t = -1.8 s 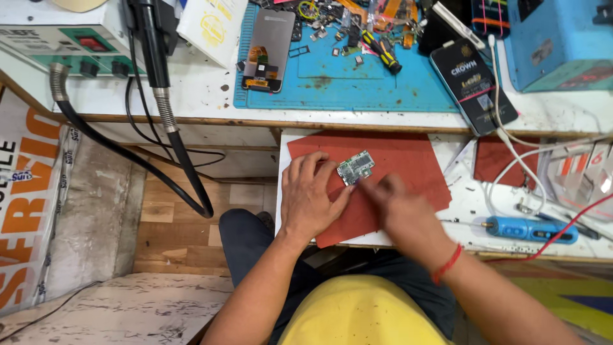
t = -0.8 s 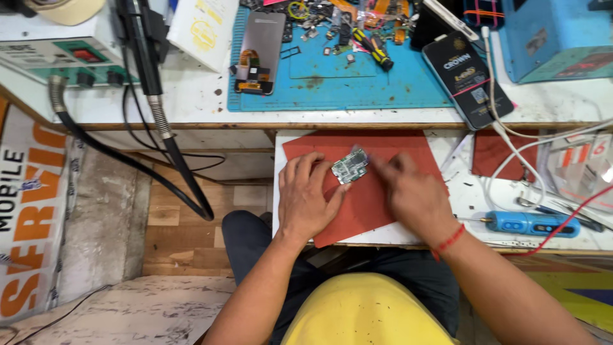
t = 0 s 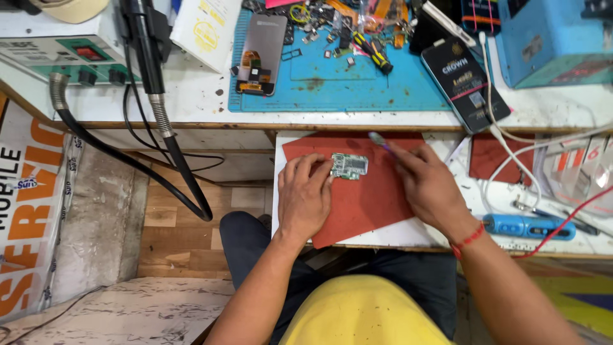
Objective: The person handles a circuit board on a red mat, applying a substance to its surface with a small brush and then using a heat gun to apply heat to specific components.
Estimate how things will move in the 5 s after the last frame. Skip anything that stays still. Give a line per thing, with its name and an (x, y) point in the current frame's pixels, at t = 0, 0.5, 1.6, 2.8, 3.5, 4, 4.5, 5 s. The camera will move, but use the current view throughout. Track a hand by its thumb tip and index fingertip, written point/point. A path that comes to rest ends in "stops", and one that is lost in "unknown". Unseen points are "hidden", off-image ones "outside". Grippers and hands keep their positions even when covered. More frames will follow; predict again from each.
small green circuit board: (349, 166) (363, 171) (367, 161) (363, 165) (363, 165) (358, 164) stops
purple toothbrush: (395, 154) (404, 168) (375, 183) (386, 168) (390, 162) (383, 167) (431, 155) (444, 162)
black heat gun with hose: (147, 46) (147, 46) (147, 46) (147, 46) (147, 46) (147, 46) (147, 46) (99, 2)
left hand: (335, 182)/(333, 159) (351, 190)/(366, 162) (356, 190)/(352, 168) (357, 181)/(346, 160) (357, 184)/(343, 166) (356, 182)/(345, 164) (236, 120)/(236, 118) (102, 50)/(124, 43)
right hand: (398, 166)/(390, 142) (406, 180)/(409, 170) (390, 200)/(371, 171) (401, 187)/(381, 158) (406, 181)/(388, 153) (403, 189)/(378, 158) (418, 182)/(421, 155) (412, 190)/(417, 168)

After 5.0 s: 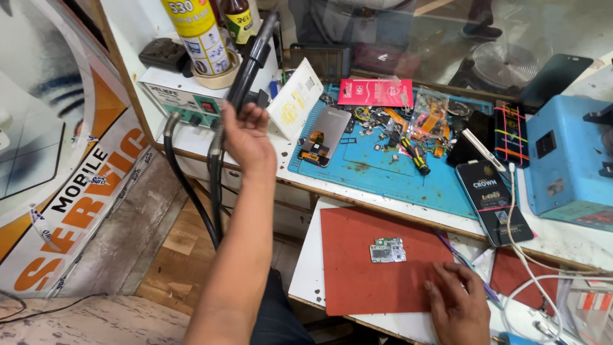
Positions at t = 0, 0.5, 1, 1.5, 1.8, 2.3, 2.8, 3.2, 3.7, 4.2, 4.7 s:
black heat gun with hose: (244, 81) (340, 258) (326, 245) (328, 237) (333, 246) (330, 245) (323, 240) (328, 246) (320, 243) (321, 256) (317, 248)
left hand: (224, 105)/(237, 103) (327, 247)/(324, 245) (332, 229)/(334, 236) (329, 227)/(331, 235) (332, 231)/(332, 237) (335, 226)/(334, 234) (332, 227)/(331, 234) (334, 230)/(333, 234) (316, 230)/(322, 237) (323, 239)/(325, 246) (317, 236)/(322, 242)
right hand: (429, 284)/(437, 265) (359, 278)/(365, 244) (390, 269)/(403, 233) (390, 268)/(396, 236) (391, 269)/(394, 238) (390, 267)/(390, 237) stops

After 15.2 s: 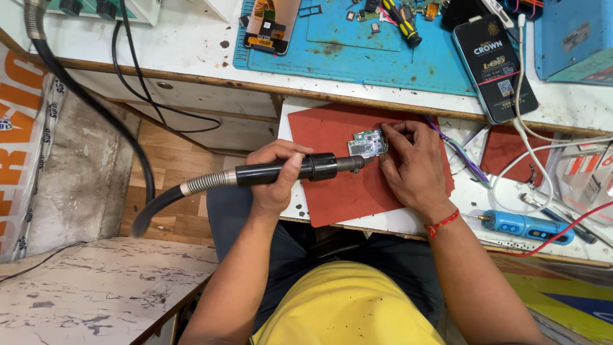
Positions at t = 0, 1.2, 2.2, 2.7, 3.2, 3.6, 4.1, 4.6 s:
black heat gun with hose: (295, 170) (298, 166) (285, 156) (288, 157) (290, 160) (289, 158) (291, 160) (297, 165)

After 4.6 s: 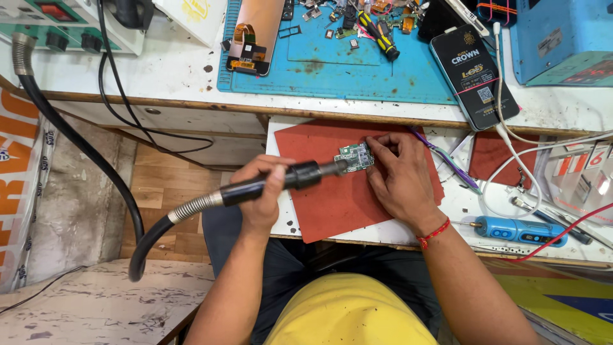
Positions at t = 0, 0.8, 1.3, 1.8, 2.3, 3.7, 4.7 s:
small green circuit board: (354, 158) (353, 159) (335, 178) (335, 178) (335, 178) (335, 178) (333, 172)
black heat gun with hose: (282, 181) (281, 178) (304, 212) (131, 54) (116, 25) (264, 191) (255, 182)
left hand: (281, 168)/(285, 172) (281, 165)/(283, 169) (309, 216)/(303, 197) (101, 128)/(113, 114) (109, 70)/(130, 61) (268, 176)/(276, 174) (255, 167)/(257, 171)
right hand: (371, 169)/(368, 140) (370, 168)/(367, 139) (328, 215)/(314, 188) (343, 207)/(361, 174) (350, 212)/(355, 180) (351, 182)/(356, 149) (353, 183)/(348, 151)

